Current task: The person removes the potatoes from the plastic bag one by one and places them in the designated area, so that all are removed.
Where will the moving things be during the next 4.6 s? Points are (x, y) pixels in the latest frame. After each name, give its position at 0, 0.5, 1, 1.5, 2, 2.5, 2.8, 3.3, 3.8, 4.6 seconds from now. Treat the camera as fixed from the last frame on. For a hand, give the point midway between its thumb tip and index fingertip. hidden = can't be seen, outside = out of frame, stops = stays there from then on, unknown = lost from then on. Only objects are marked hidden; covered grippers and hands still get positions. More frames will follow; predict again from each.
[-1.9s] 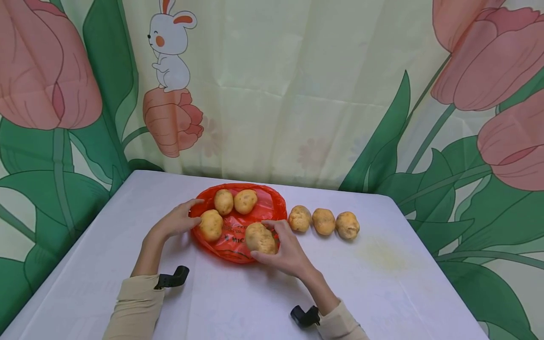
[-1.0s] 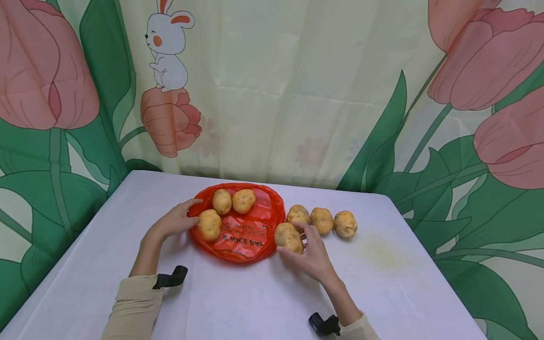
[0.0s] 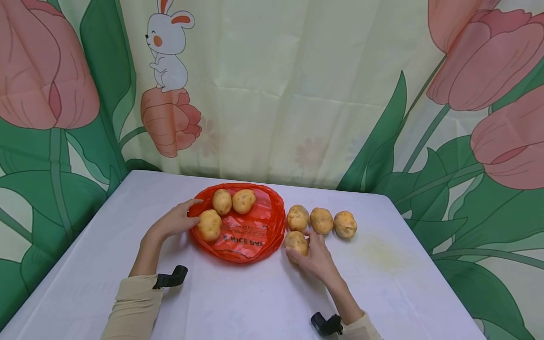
right hand: (298, 242) (299, 243) (296, 238) (285, 228) (265, 222) (245, 221) (235, 223) (225, 227) (216, 228) (211, 226)

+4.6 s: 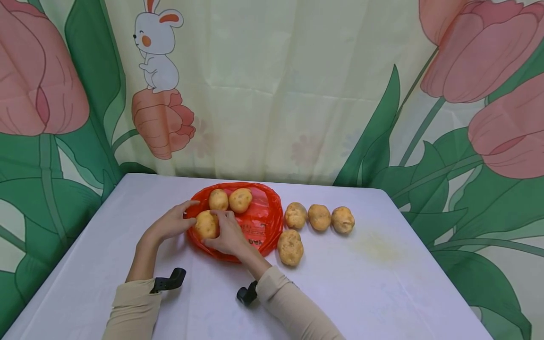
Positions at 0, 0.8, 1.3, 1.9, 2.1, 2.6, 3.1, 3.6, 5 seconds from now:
smooth yellow potato: (207, 225) (208, 227) (214, 229) (223, 231) (225, 231) (235, 231) (249, 232) (264, 232) (293, 226)
right hand: (208, 227) (210, 230) (217, 231) (227, 233) (229, 234) (240, 234) (254, 236) (269, 235) (299, 229)

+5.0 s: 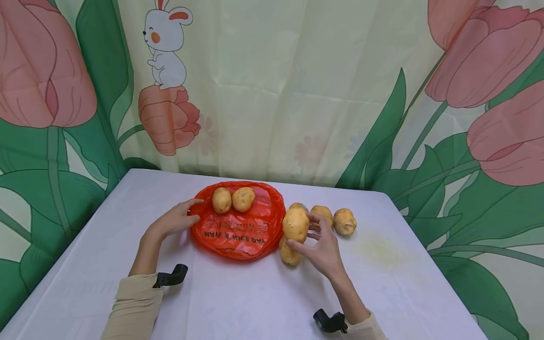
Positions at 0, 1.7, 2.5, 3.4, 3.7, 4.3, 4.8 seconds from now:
smooth yellow potato: (296, 226) (322, 244) (323, 249) stops
right hand: (301, 229) (327, 246) (328, 251) (327, 243) (321, 232) (294, 227) (278, 226)

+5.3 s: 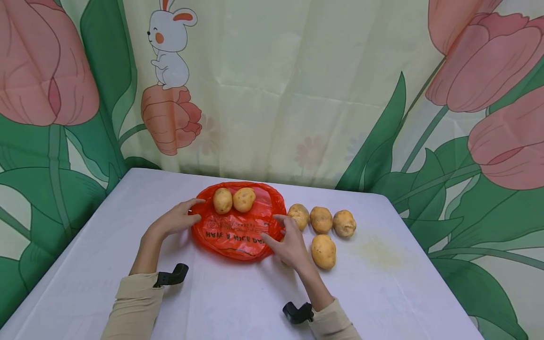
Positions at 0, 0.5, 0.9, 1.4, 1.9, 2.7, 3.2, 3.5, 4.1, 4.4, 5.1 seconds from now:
right hand: (270, 226) (263, 223) (255, 219) (249, 211) (246, 204) (245, 197) (245, 197) (244, 199) (244, 199) (244, 200) (242, 203)

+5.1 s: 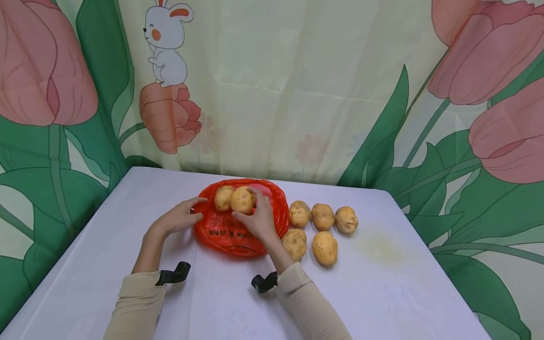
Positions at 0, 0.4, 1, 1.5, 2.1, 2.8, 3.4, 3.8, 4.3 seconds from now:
oval yellow potato: (242, 200) (243, 204) (247, 213) (254, 218) (269, 222) (294, 224) (313, 225) (323, 227) (337, 230)
right hand: (242, 201) (243, 205) (248, 216) (256, 221) (272, 226) (296, 227) (316, 228) (328, 230) (342, 233)

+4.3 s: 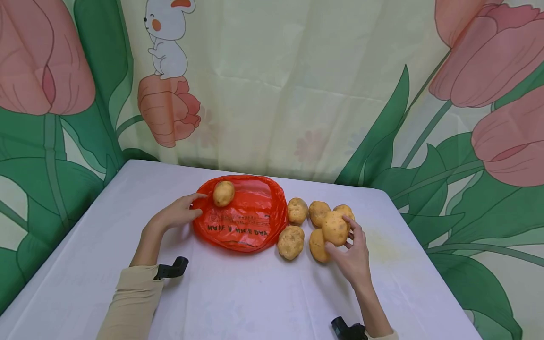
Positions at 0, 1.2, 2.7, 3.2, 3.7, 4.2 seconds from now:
oval yellow potato: (335, 229) (349, 244) (348, 249) stops
right hand: (339, 231) (354, 244) (353, 244) (342, 234) (319, 229) (302, 226)

